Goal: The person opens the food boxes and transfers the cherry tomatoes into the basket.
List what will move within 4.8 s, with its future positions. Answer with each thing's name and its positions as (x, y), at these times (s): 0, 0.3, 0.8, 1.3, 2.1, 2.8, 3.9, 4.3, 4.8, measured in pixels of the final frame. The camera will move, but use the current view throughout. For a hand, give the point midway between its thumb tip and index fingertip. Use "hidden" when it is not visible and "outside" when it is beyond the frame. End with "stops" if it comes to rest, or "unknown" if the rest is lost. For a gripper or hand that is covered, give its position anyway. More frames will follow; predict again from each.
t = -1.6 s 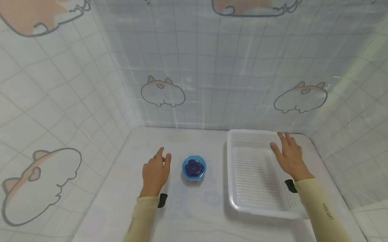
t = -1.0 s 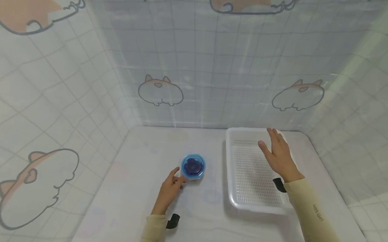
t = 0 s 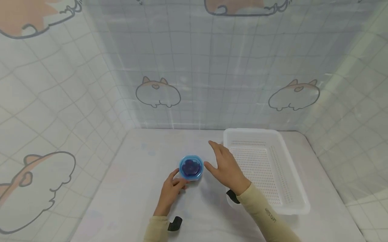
blue plastic lid: (191, 167) (191, 167) (190, 167) (190, 167) (190, 166) (190, 158) (180, 139) (185, 138) (193, 145)
right hand: (202, 154) (194, 162) (185, 178) (187, 179) (185, 179) (189, 165) (187, 140) (190, 143) (194, 150)

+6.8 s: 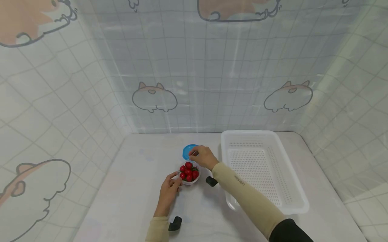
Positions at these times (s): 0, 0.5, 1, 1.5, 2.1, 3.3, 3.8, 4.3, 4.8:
red cherry tomato: (189, 165) (189, 165) hidden hidden hidden (187, 161) (191, 154) (203, 146) (212, 138)
right hand: (184, 158) (181, 167) (180, 171) (181, 169) (183, 169) (181, 163) (185, 156) (197, 148) (208, 140)

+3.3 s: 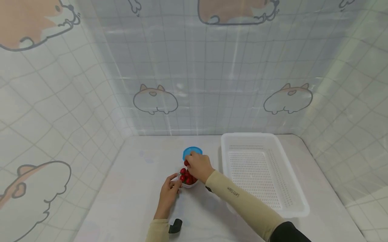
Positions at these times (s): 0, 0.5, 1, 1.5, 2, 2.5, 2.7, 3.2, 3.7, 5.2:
red cherry tomato: (187, 163) (191, 155) (202, 147) (212, 139) (226, 138) (234, 148) (235, 154) stops
right hand: (181, 165) (185, 158) (197, 149) (207, 142) (221, 141) (230, 150) (231, 155) (231, 155) (229, 146) (187, 175)

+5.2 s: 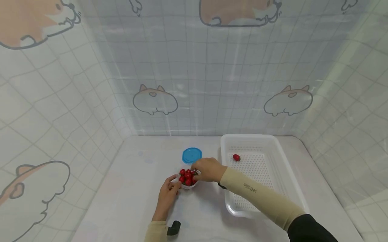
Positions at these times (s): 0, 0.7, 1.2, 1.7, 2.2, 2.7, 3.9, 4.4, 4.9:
red cherry tomato: (195, 179) (194, 178) (194, 178) (193, 177) (193, 176) (195, 172) (227, 146) (242, 146) (245, 153)
right hand: (187, 177) (187, 182) (187, 183) (187, 183) (186, 183) (187, 178) (222, 148) (237, 148) (241, 155)

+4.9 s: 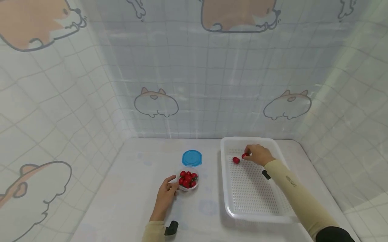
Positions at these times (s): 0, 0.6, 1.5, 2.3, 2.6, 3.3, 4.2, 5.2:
right hand: (241, 158) (241, 162) (232, 151) (195, 152) (185, 162) (179, 177) (176, 176) (178, 172)

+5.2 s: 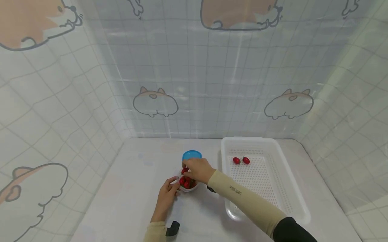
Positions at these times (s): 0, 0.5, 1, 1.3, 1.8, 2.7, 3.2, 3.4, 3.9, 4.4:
red cherry tomato: (184, 171) (194, 159) (211, 153) (224, 148) (245, 148) (252, 158) stops
right hand: (178, 173) (188, 162) (206, 155) (219, 151) (241, 150) (249, 160) (249, 161) (249, 159) (234, 154) (214, 160)

